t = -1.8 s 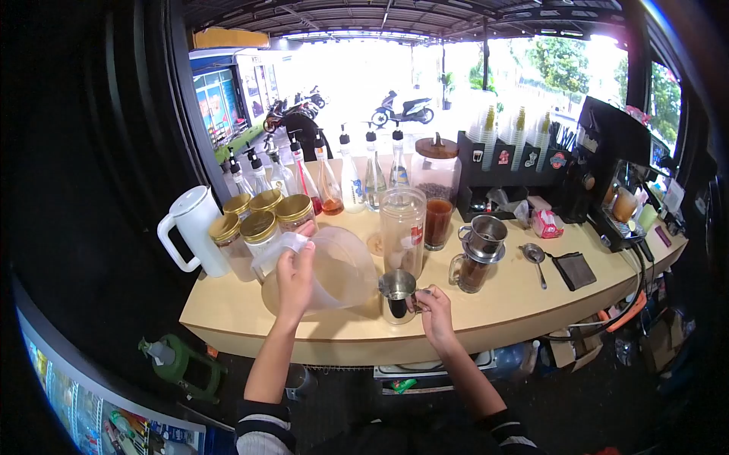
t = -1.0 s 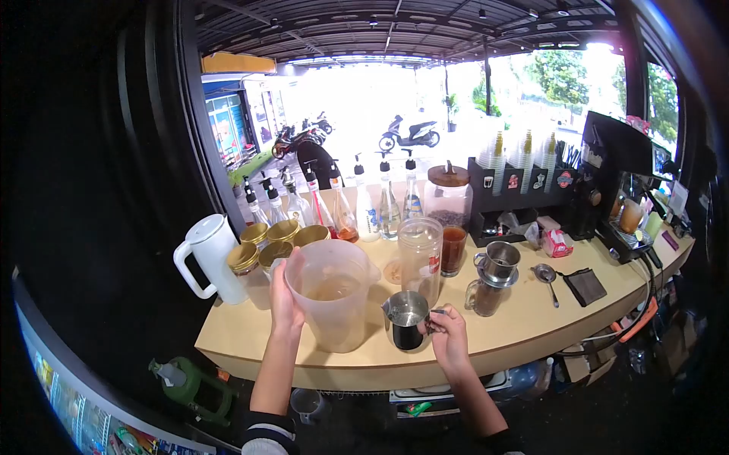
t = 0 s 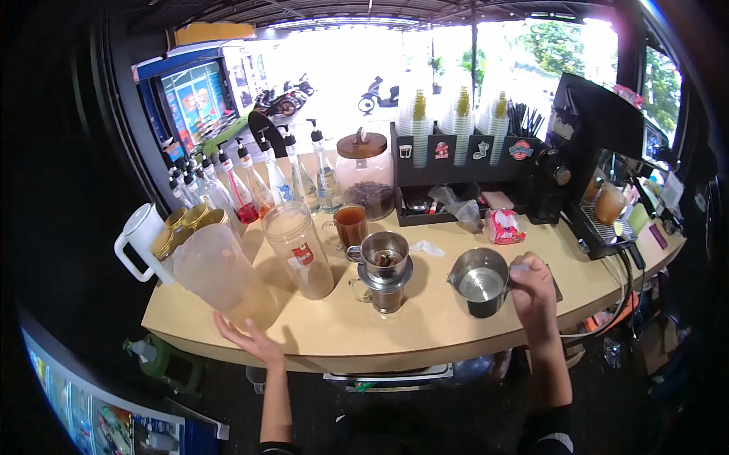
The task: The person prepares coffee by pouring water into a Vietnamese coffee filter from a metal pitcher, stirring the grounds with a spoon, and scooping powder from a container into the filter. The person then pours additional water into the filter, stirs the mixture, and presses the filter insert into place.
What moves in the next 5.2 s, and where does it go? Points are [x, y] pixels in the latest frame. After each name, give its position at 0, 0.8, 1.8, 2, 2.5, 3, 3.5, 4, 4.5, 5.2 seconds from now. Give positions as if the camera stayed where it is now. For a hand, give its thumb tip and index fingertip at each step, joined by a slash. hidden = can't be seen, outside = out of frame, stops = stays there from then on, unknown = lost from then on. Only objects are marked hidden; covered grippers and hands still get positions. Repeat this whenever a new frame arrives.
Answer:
small stainless steel pitcher: [480, 282] [415, 202] [386, 186] [385, 183] [386, 180] [384, 173] [424, 214] [417, 248] [417, 254] [417, 254]
metal spoon: [481, 286] [481, 286] [481, 286] [481, 286] [481, 286] [481, 286] [481, 286] [479, 277] [477, 269] [455, 231]
left hand: [244, 319]/[217, 314] [387, 290]/[387, 241] stops
right hand: [515, 271]/[520, 271] [457, 205]/[465, 201] [436, 197]/[446, 191] [436, 195]/[447, 189] [436, 191]/[446, 183] [435, 184]/[446, 176] [465, 218]/[472, 214] [443, 248]/[451, 248] [476, 272]/[483, 268] [476, 243]/[480, 243]

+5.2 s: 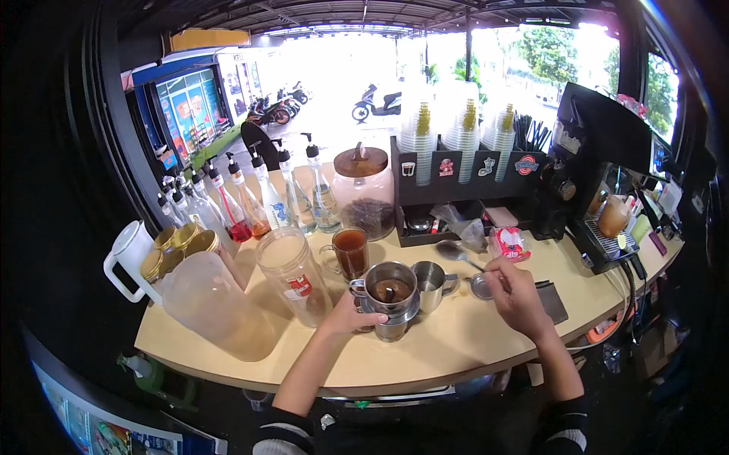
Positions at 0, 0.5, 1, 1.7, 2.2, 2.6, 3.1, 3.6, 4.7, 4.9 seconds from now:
metal spoon: [465, 259] [399, 272] [396, 274] [393, 270] [389, 278] [385, 280] [397, 269] [415, 281] [401, 273] [396, 274]
left hand: [389, 321]/[386, 273] [388, 322]/[387, 273] [389, 322]/[388, 271] [389, 321]/[386, 271] [389, 322]/[386, 273] [389, 321]/[388, 272] [386, 321]/[355, 272] [420, 300]/[359, 283] [384, 322]/[379, 265] [392, 324]/[382, 267]
right hand: [488, 275]/[492, 274] [412, 274]/[412, 266] [411, 282]/[406, 272] [404, 275]/[399, 265] [398, 293]/[399, 286] [398, 289]/[396, 280] [403, 269]/[401, 263] [408, 281]/[405, 275] [404, 279]/[399, 274] [404, 277]/[395, 274]

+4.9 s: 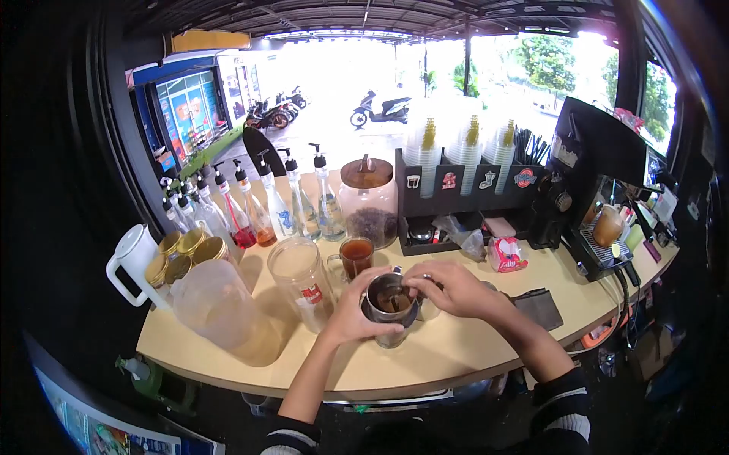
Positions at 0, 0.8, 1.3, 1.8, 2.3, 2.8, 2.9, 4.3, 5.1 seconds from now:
metal Vietnamese coffee filter: [391, 299] [388, 299] [387, 290] [392, 288] [387, 287] [386, 285] [386, 284] [390, 287] [384, 289]
metal spoon: [410, 284] [408, 289] [419, 286] [423, 278] [416, 286] [417, 296] [419, 302] [414, 281] [420, 299]
left hand: [401, 329]/[391, 276] [409, 320]/[384, 277] [416, 311]/[384, 263] [413, 307]/[388, 262] [414, 306]/[379, 262] [412, 304]/[375, 259] [411, 304]/[378, 260] [399, 306]/[384, 261] [394, 314]/[377, 264]
right hand: [413, 286]/[405, 283] [411, 288]/[402, 288] [424, 286]/[413, 282] [432, 275]/[421, 277] [422, 294]/[416, 282] [422, 304]/[418, 296] [423, 305]/[418, 297] [421, 283]/[416, 279] [424, 297]/[416, 296]

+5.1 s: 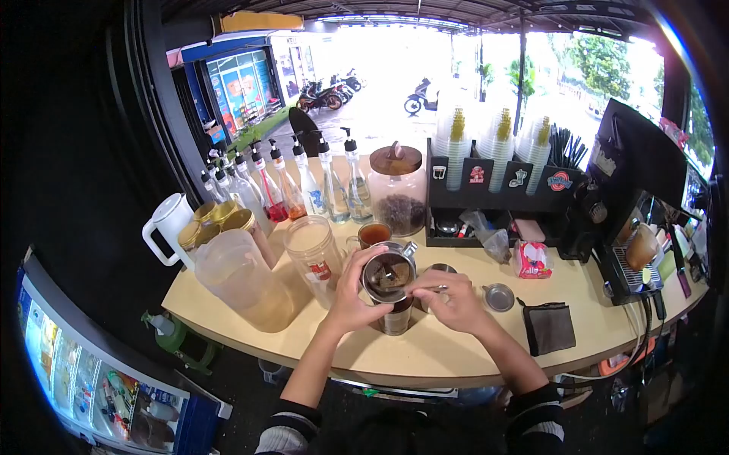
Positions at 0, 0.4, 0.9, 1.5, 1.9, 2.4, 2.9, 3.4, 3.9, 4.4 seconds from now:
metal Vietnamese coffee filter: [388, 275] [392, 278] [392, 276] [390, 276] [389, 272] [382, 259] [380, 259] [386, 261] [391, 271] [390, 280]
metal spoon: [415, 290] [418, 284] [411, 264] [395, 256] [395, 257] [389, 253] [436, 241] [497, 286] [492, 327] [487, 323]
left hand: [392, 301]/[380, 250] [397, 305]/[388, 252] [395, 303]/[391, 248] [391, 303]/[390, 247] [392, 302]/[387, 243] [395, 283]/[372, 235] [398, 282]/[371, 234] [401, 281]/[375, 237] [410, 289]/[379, 247] [405, 303]/[382, 254]
right hand: [418, 290]/[411, 287] [427, 285]/[418, 286] [412, 257]/[414, 261] [393, 257]/[400, 256] [395, 259]/[399, 266] [395, 256]/[390, 252] [460, 235]/[446, 243] [505, 301]/[501, 295] [495, 333]/[492, 330] [465, 285]/[462, 285]

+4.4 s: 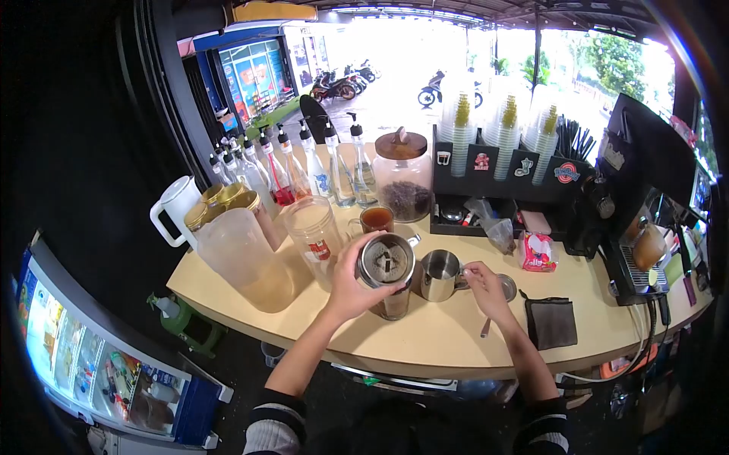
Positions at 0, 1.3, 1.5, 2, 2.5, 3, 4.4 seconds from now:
small stainless steel pitcher: [440, 275] [438, 223] [434, 226] [430, 224] [421, 220] [413, 210] [448, 277]
metal Vietnamese coffee filter: [386, 260] [386, 252] [386, 253] [388, 256] [392, 259] [388, 255] [379, 233]
left hand: [401, 284]/[380, 234] [393, 275]/[386, 227] [392, 277]/[386, 229] [395, 281]/[387, 234] [397, 283]/[388, 235] [400, 279]/[372, 221] [396, 258]/[357, 198]
right hand: [466, 272]/[463, 272] [463, 209]/[472, 217] [455, 212]/[467, 219] [446, 211]/[463, 218] [434, 205]/[452, 212] [426, 193]/[445, 198] [469, 262]/[476, 271]

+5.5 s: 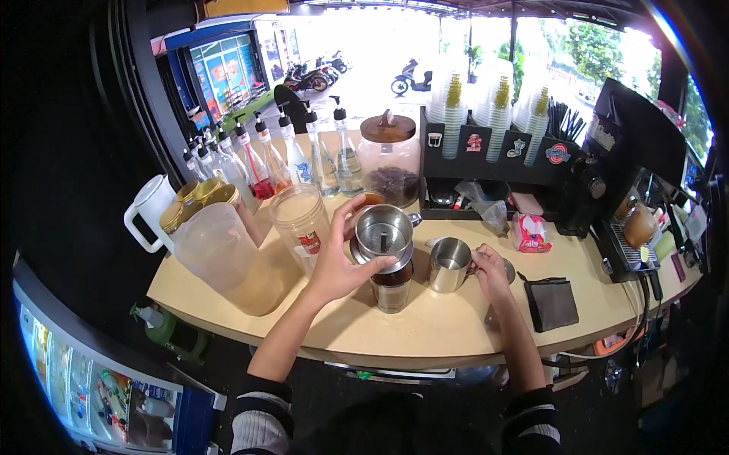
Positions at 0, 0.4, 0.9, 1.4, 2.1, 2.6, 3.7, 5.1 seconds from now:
small stainless steel pitcher: [450, 264] [448, 266] [449, 265] [437, 270] stops
metal Vietnamese coffee filter: [383, 234] [386, 240] [388, 249] [378, 258] stops
tall clear powder container with red label: [303, 229] [303, 229] [303, 229] [303, 229] [326, 238] [341, 256] [340, 259] [336, 253]
left hand: [394, 259]/[360, 197] [393, 271]/[367, 206] [395, 276]/[363, 213] [365, 280]/[336, 222] [331, 279]/[298, 240] [325, 288]/[294, 243] stops
right hand: [474, 251]/[477, 259] [474, 252]/[475, 258] [474, 251]/[475, 258] [476, 248]/[474, 253] [320, 233]/[310, 229] [329, 273]/[328, 268] [338, 276]/[337, 271] [320, 256]/[315, 252]

